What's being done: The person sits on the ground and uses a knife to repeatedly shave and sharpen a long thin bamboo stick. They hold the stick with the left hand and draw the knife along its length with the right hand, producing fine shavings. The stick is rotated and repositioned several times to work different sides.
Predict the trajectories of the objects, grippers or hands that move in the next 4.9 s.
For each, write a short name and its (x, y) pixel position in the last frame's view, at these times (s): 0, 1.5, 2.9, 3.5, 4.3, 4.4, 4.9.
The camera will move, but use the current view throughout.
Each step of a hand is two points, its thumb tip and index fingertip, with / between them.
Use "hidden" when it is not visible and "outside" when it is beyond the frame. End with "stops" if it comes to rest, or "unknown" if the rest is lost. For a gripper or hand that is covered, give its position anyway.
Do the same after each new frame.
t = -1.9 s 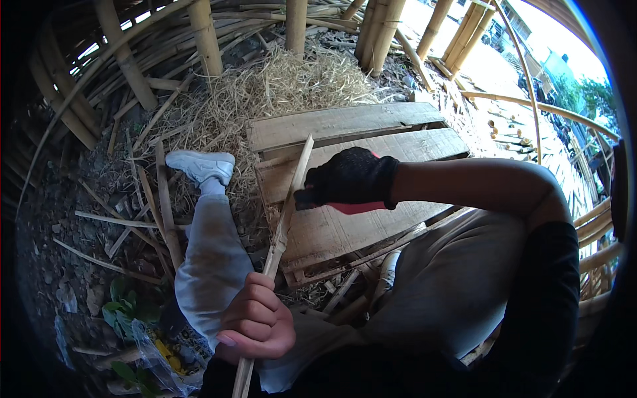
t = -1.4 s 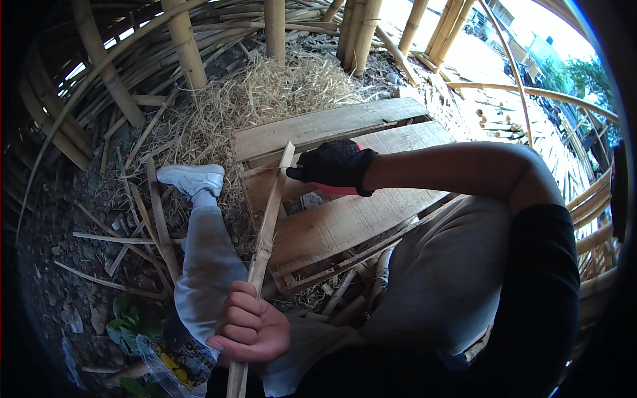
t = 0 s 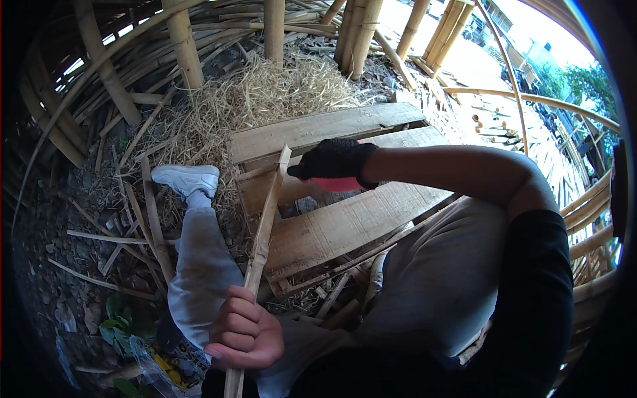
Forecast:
long thin bamboo stick: (257, 261) (258, 272) (256, 282) (248, 277) stops
knife with pink handle: (292, 171) (294, 199) (289, 214) (288, 202) (280, 189) (268, 218) (285, 165)
left hand: (199, 345)/(249, 346) (261, 363)/(258, 341) (245, 371)/(261, 346) (227, 348)/(253, 346) (203, 355)/(248, 353) (199, 355)/(246, 354) unknown
right hand: (296, 184)/(296, 182) (305, 199)/(304, 191) (301, 208)/(295, 204) (297, 211)/(300, 199) (293, 196)/(296, 192) (279, 222)/(288, 216) (292, 184)/(280, 179)

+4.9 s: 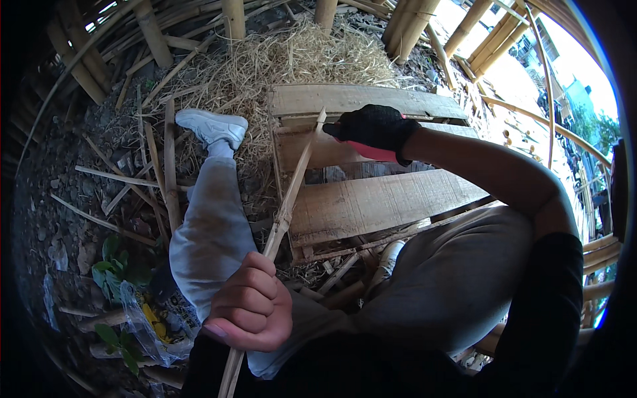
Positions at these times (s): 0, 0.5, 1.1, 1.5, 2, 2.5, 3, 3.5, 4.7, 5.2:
long thin bamboo stick: (273, 238) (272, 239) (281, 246) (280, 247) (274, 239) (274, 239) (276, 238) (280, 238) (223, 217) (228, 219)
knife with pink handle: (326, 128) (297, 174) (313, 169) (313, 182) (323, 142) (305, 176) (326, 136) (325, 137) (340, 121) (330, 141)
right hand: (331, 149)/(318, 142) (315, 167)/(321, 166) (315, 176)/(320, 172) (318, 181)/(333, 170) (340, 156)/(326, 146) (330, 172)/(311, 168) (334, 151)/(327, 145) (335, 144)/(333, 141) (371, 134)/(347, 109) (368, 139)/(330, 130)

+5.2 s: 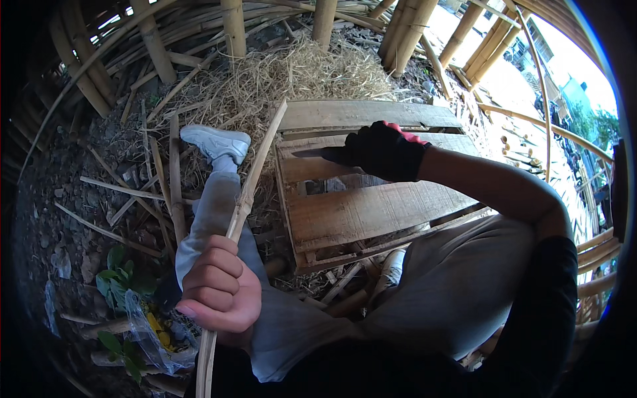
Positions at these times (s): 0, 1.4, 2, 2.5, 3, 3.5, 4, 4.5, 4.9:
long thin bamboo stick: (237, 222) hidden (253, 221) (258, 224) (266, 225) stops
knife with pink handle: (330, 153) (385, 105) (357, 110) (361, 93) (359, 114) (396, 104) (448, 133) (466, 144) (449, 118)
right hand: (366, 151)/(331, 143) (406, 117)/(383, 100) (382, 116)/(361, 102) (386, 110)/(362, 91) (383, 119)/(361, 104) (417, 117)/(397, 104) (460, 148)/(455, 140) (473, 156)/(469, 149) (455, 128)/(453, 128)

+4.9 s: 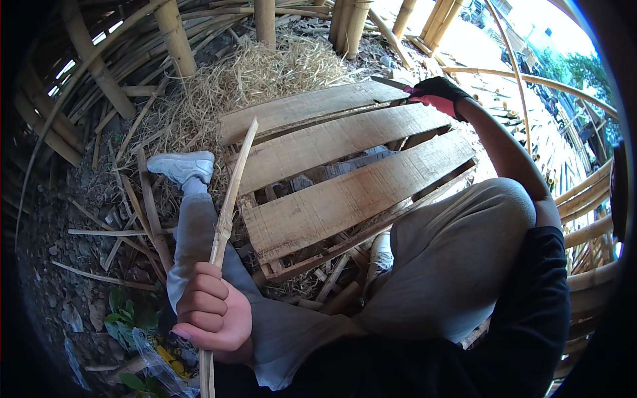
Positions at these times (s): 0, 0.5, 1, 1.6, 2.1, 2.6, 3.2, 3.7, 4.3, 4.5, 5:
long thin bamboo stick: (220, 243) (224, 242) (226, 247) (225, 247) (229, 246) (229, 252) (233, 252) (233, 260) stops
knife with pink handle: (406, 89) (376, 71) (269, 144) (260, 140) (256, 137) (258, 192) (277, 122) (295, 93) (248, 216) (273, 155) (284, 122)
left hand: (175, 322)/(215, 326) (177, 321)/(218, 325) (190, 329)/(233, 324) (190, 328)/(234, 323) (207, 324)/(239, 323) (217, 328)/(243, 323) (225, 307)/(236, 321) (222, 329)/(243, 331) (190, 342)/(240, 335) (192, 345)/(243, 338) (195, 339)/(240, 336)
right hand: (415, 97)/(413, 98) (381, 84)/(386, 84) (288, 155)/(288, 143) (272, 162)/(283, 151) (264, 142)/(272, 144) (275, 190)/(259, 189) (281, 125)/(295, 124) (290, 97)/(300, 93) (270, 214)/(259, 211) (288, 163)/(274, 163) (290, 126)/(302, 119)

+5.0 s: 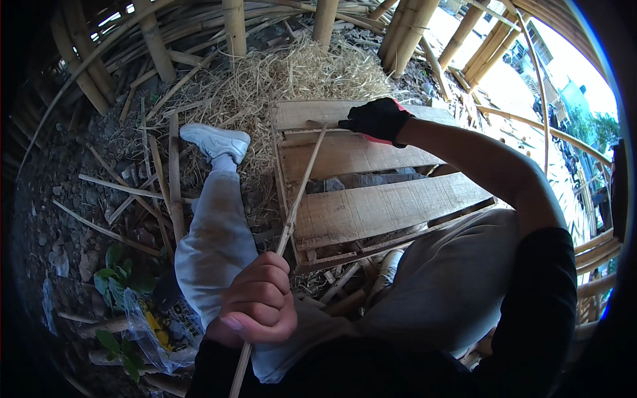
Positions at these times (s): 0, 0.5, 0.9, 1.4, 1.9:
knife with pink handle: (338, 124) (312, 151) (325, 147) (348, 116) (348, 114)
right hand: (344, 129)/(354, 126) (331, 167)/(313, 158) (337, 162)/(324, 157) (357, 118)/(356, 118) (372, 111)/(357, 96)

